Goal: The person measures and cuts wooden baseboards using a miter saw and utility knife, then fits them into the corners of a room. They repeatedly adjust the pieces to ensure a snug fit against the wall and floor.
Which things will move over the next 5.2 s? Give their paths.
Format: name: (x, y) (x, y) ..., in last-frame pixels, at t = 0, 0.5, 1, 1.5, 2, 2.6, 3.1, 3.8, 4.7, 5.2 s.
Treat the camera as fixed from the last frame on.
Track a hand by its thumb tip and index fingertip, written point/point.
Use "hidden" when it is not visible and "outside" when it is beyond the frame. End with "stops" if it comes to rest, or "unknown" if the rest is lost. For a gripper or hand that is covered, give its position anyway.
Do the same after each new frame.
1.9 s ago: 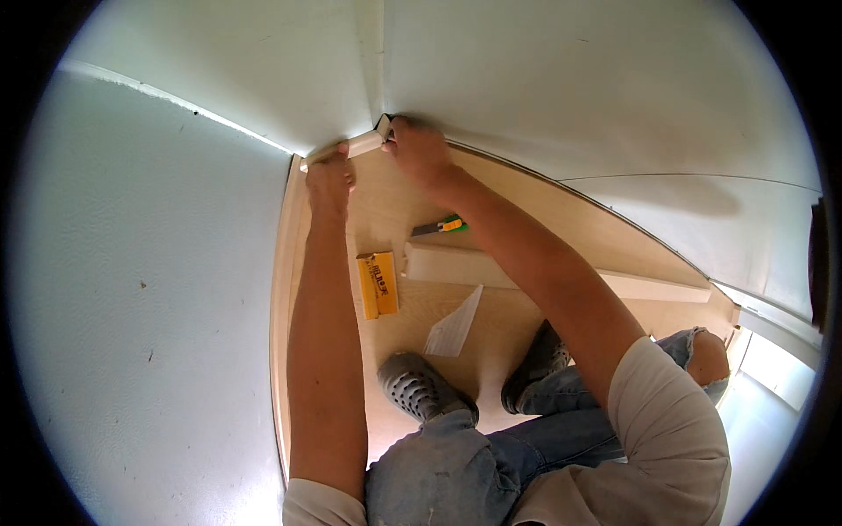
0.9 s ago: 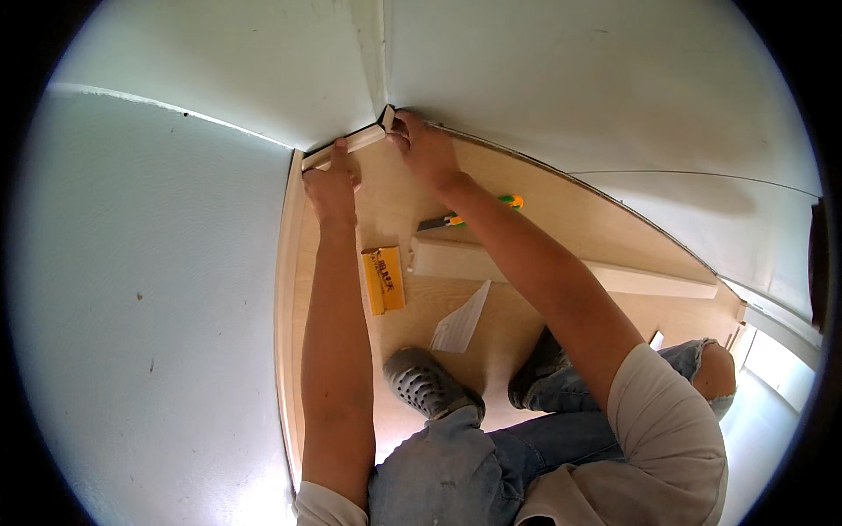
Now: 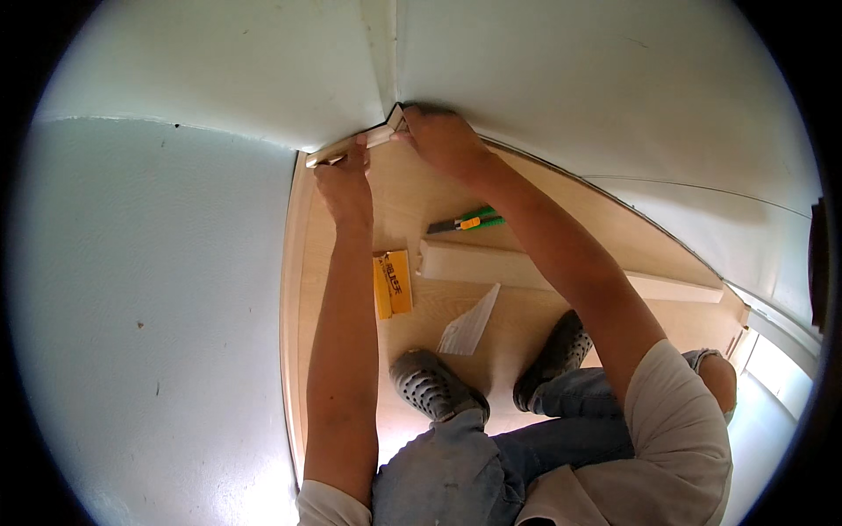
left hand: (360, 137)/(353, 147) (359, 138)/(353, 147) (361, 138)/(357, 145) (377, 131)/(366, 140) (383, 122)/(370, 127) (383, 128)/(368, 131) (388, 125)/(373, 137) (386, 127)/(373, 137) (383, 126)/(372, 137) (400, 122)/(350, 149)

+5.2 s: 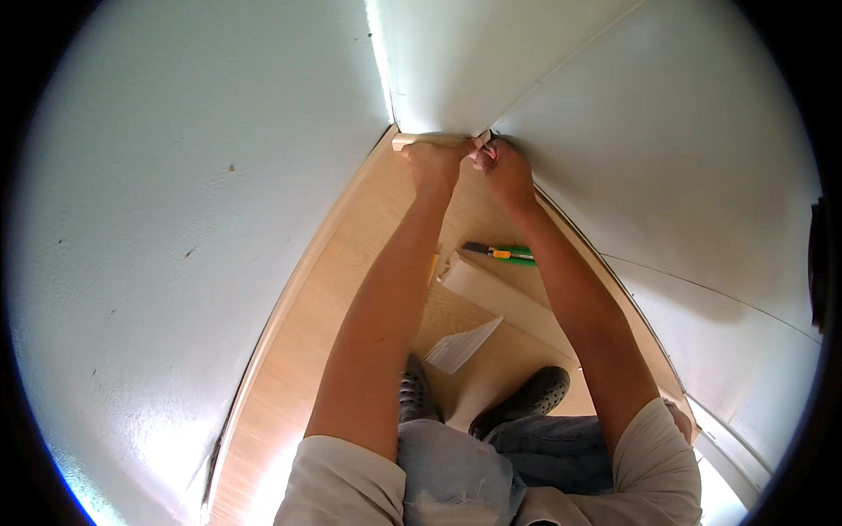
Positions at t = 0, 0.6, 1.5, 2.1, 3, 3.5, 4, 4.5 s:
medium-length beige baseboard: (542, 325) (542, 325) (628, 302) (613, 280) (618, 298) (619, 288) (617, 288) (612, 273)
left hand: (479, 146)/(423, 149) (478, 143)/(433, 143) (467, 141)/(451, 147) (464, 141)/(450, 147) (423, 134)/(423, 135) (432, 126)/(432, 129) (455, 137)/(439, 148) (450, 159)/(426, 161)
right hand: (476, 153)/(485, 154) (537, 284)/(541, 272) (619, 314)/(627, 311) (601, 272)/(611, 270) (624, 299)/(615, 295) (627, 292)/(619, 293) (632, 298)/(623, 301) (621, 292)/(614, 294)

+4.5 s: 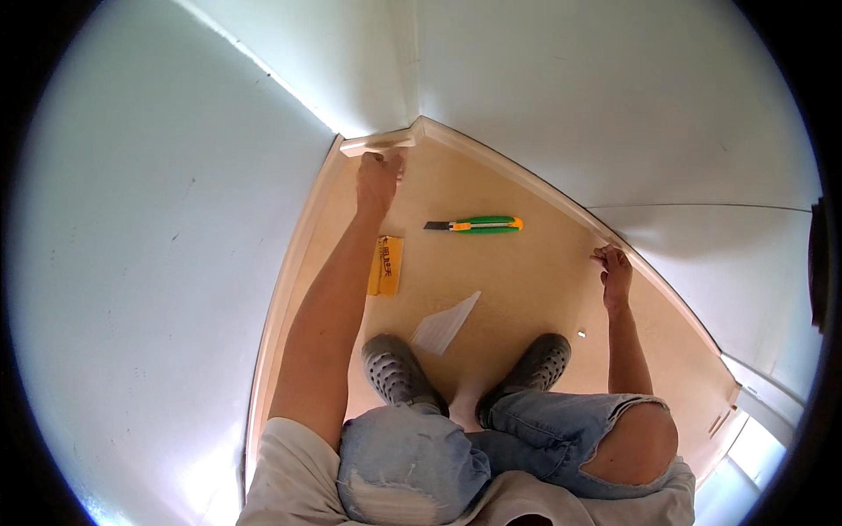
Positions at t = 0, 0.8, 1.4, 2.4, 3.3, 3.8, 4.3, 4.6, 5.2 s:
medium-length beige baseboard: (605, 234) (621, 248) stops
yellow-backed baseboard offcut: (385, 266) (340, 303) outside outside outside hidden hidden hidden outside
left hand: (404, 155)/(388, 162) (334, 316)/(329, 304) outside outside outside outside outside outside outside
right hand: (611, 248)/(605, 252) (649, 313)/(646, 318) (662, 524)/(659, 522) outside outside outside outside outside outside

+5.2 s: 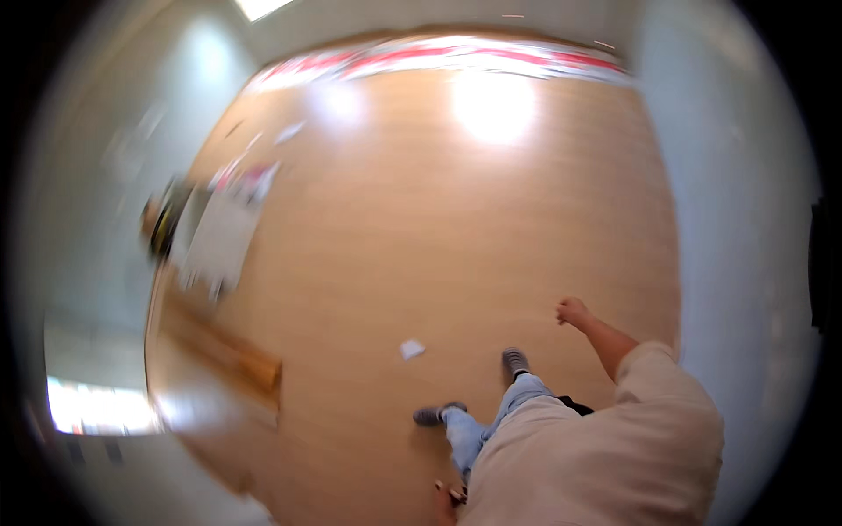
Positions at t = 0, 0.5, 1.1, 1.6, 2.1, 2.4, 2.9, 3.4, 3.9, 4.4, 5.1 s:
yellow-backed baseboard offcut: (453, 494) (438, 506) (360, 518) (298, 523) (284, 502) (279, 439) (271, 433) (239, 488) hidden hidden (153, 460)
pair of long beige baseboards: (214, 389) (214, 389) (214, 389) (214, 389) (214, 389) (214, 389) (233, 405) (171, 415) (162, 437) (152, 442) (134, 415)
left hand: (444, 479)/(441, 478) (412, 497)/(418, 499) (337, 509)/(349, 511) (286, 520)/(293, 518) (279, 490)/(283, 489) (270, 431)/(272, 428) (263, 418)/(268, 419) (235, 476)/(242, 475) (211, 511)/(220, 511) (170, 499)/(178, 501) (151, 444)/(159, 446)
right hand: (552, 308)/(551, 312) (457, 366)/(462, 366) (322, 351)/(326, 351) (259, 401)/(264, 402) (282, 423)/(286, 424) (284, 406)/(287, 407) (271, 418)/(275, 421) (242, 454)/(250, 457) (189, 444)/(198, 448) (167, 459)/(171, 460) (146, 426)/(153, 430)

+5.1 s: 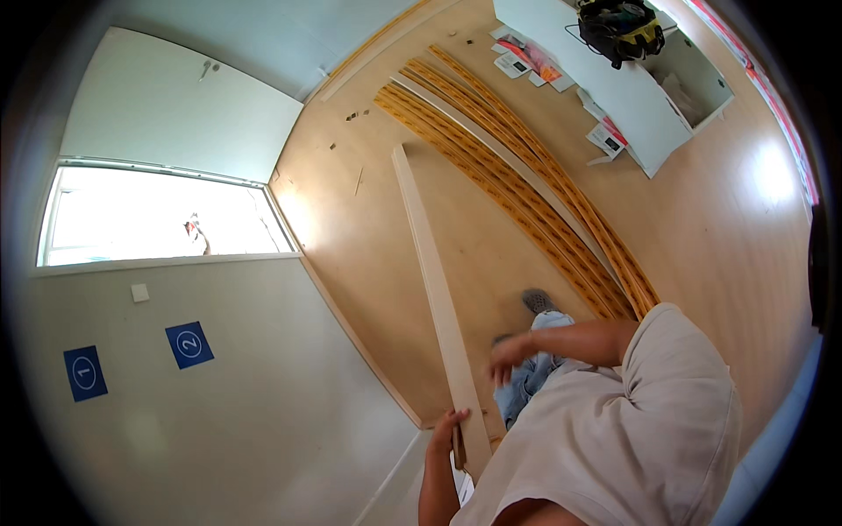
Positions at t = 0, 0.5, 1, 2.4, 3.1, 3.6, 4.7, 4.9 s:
yellow-backed baseboard offcut: (458, 444) hidden hidden hidden hidden (188, 226) (148, 244) (119, 263)
pair of long beige baseboards: (449, 342) (391, 286) (321, 233) (188, 205) (196, 207) (204, 219) (168, 233) (143, 250)
left hand: (465, 410)/(468, 405) (415, 426)/(425, 420) (329, 351)/(344, 350) (226, 218)/(234, 226) (193, 201)/(201, 208) (180, 219)/(186, 225) (150, 236)/(151, 242) (132, 250)/(132, 257)
right hand: (485, 375)/(493, 382) (404, 284)/(412, 290) (342, 270)/(351, 273) (223, 211)/(228, 214) (200, 209)/(205, 210) (191, 224)/(198, 228) (174, 234)/(177, 237) (165, 246)/(166, 246)

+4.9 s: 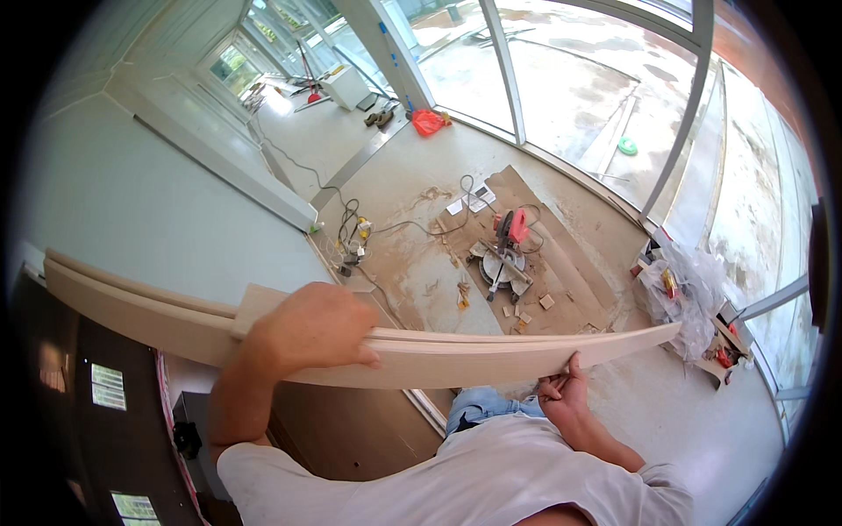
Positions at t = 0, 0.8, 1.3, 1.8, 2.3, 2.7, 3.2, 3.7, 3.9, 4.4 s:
yellow-backed baseboard offcut: (263, 310) (344, 232) (379, 254) (404, 270) (506, 320) (505, 318) (544, 304) (545, 305) (503, 311) (489, 277)
pair of long beige baseboards: (441, 360) (482, 347) (558, 379) (552, 395) (571, 390) (568, 371) (585, 342) (571, 325) (563, 321) (555, 327)
left hand: (376, 364)/(356, 336) (418, 321)/(418, 288) (422, 289)/(429, 262) (455, 337)/(456, 309) (530, 367)/(534, 348) (521, 340)/(533, 328) (555, 318)/(561, 314) (555, 317)/(559, 312) (527, 321)/(529, 318) (511, 272)/(514, 271)
right hand: (581, 353)/(559, 356) (592, 398)/(583, 398) (638, 445)/(633, 446) (590, 424)/(586, 426) (585, 401)/(578, 403) (578, 383)/(573, 381) (582, 346)/(593, 342) (576, 342)/(583, 331) (565, 338)/(573, 326) (547, 328)/(555, 320)

